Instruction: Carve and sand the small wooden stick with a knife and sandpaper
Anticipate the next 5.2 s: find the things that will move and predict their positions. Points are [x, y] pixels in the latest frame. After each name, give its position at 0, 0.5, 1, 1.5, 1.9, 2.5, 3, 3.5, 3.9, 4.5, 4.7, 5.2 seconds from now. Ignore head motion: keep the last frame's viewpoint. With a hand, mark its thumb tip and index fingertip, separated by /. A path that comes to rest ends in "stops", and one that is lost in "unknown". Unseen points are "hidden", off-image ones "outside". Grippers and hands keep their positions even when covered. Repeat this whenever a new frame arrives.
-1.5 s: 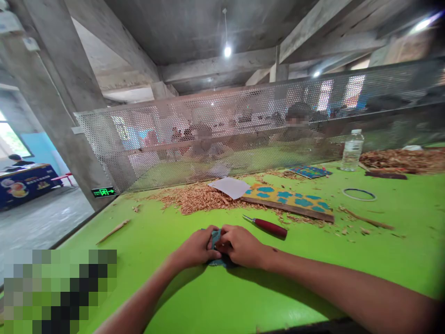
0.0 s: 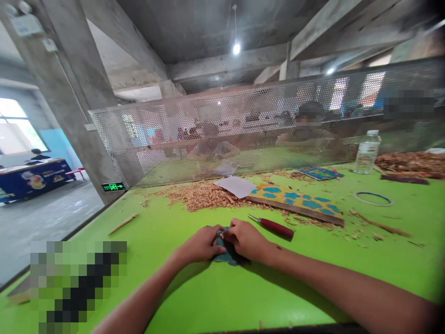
carved wooden stick: [224, 235] [225, 237] [242, 230] [242, 229] [241, 222] [231, 231] [249, 203] [252, 200] [247, 203] [230, 230] stops
sandpaper piece, maroon with teal back: [227, 248] [225, 247] [226, 245] [228, 245] [232, 244] [229, 246] [230, 238] [231, 239] [221, 242] [228, 250] stops
left hand: [224, 251]/[225, 237] [224, 236]/[221, 240] [223, 230]/[223, 233] [223, 240]/[225, 241] [227, 252]/[225, 234] [227, 266]/[227, 236] [227, 251]/[225, 240] [227, 250]/[227, 254] [210, 219]/[208, 222] [229, 257]/[229, 231] [228, 258]/[229, 227] [228, 259]/[228, 227]
right hand: [228, 239]/[230, 247] [228, 239]/[231, 244] [234, 207]/[231, 208] [236, 207]/[236, 209] [233, 222]/[233, 224] [230, 231]/[231, 236] [243, 200]/[238, 198] [245, 196]/[241, 195] [241, 202]/[236, 200] [230, 240]/[232, 247] [233, 240]/[231, 248] [234, 240]/[232, 247]

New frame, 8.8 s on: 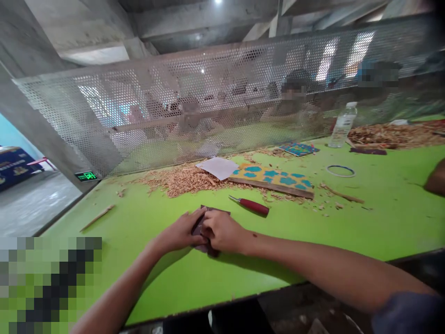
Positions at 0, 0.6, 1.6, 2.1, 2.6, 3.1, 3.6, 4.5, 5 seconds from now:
carved wooden stick: hidden [211, 210] [210, 213] [210, 213] [211, 213] [212, 213] [234, 221] [187, 212] [189, 215]
left hand: [208, 240]/[208, 208] [208, 242]/[209, 209] [209, 246]/[210, 214] [209, 248]/[210, 214] [208, 246]/[211, 217] [208, 246]/[210, 214] [208, 218]/[208, 203] [187, 198]/[192, 196] [195, 200]/[194, 198]
right hand: [210, 226]/[209, 229] [213, 223]/[213, 227] [213, 221]/[211, 227] [212, 225]/[208, 229] [210, 230]/[207, 233] [212, 214]/[213, 218] [209, 194]/[204, 195] [211, 196]/[206, 184] [207, 214]/[191, 205]

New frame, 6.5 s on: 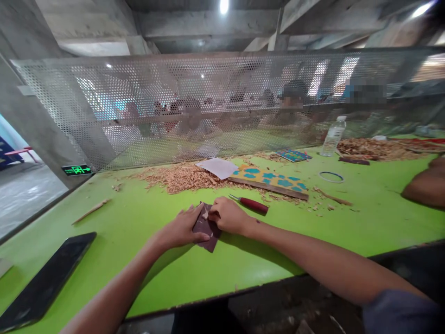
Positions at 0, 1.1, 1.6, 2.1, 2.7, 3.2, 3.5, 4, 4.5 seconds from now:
carved wooden stick: [208, 214] [212, 208] [212, 211] [213, 207] [211, 220] [210, 217] [212, 210] stops

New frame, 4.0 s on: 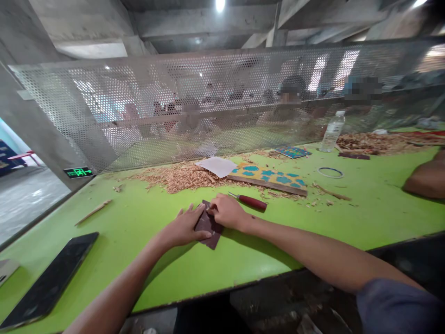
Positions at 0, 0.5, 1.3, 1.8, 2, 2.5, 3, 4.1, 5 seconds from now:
carved wooden stick: [212, 209] [212, 209] [211, 210] [211, 209] [211, 209] [210, 214] [208, 217] [210, 212] [208, 219]

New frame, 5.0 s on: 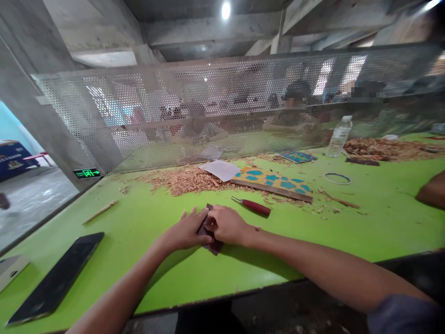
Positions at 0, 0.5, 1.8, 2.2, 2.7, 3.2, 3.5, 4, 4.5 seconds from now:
carved wooden stick: [210, 221] [210, 220] [218, 211] [214, 210] [212, 208] [216, 199] [215, 196] [217, 202] [211, 218]
left hand: [212, 239]/[212, 212] [212, 239]/[212, 211] [220, 215]/[222, 211] [219, 216]/[221, 215] [218, 215]/[214, 209] [221, 223]/[214, 221] [221, 218]/[212, 223] [211, 229]/[211, 209] [211, 237]/[211, 209]
right hand: [213, 222]/[212, 222] [213, 223]/[212, 223] [215, 192]/[213, 189] [217, 189]/[215, 189] [215, 191]/[214, 191] [220, 185]/[222, 181] [214, 193]/[215, 182] [224, 210]/[216, 204] [213, 219]/[213, 223]

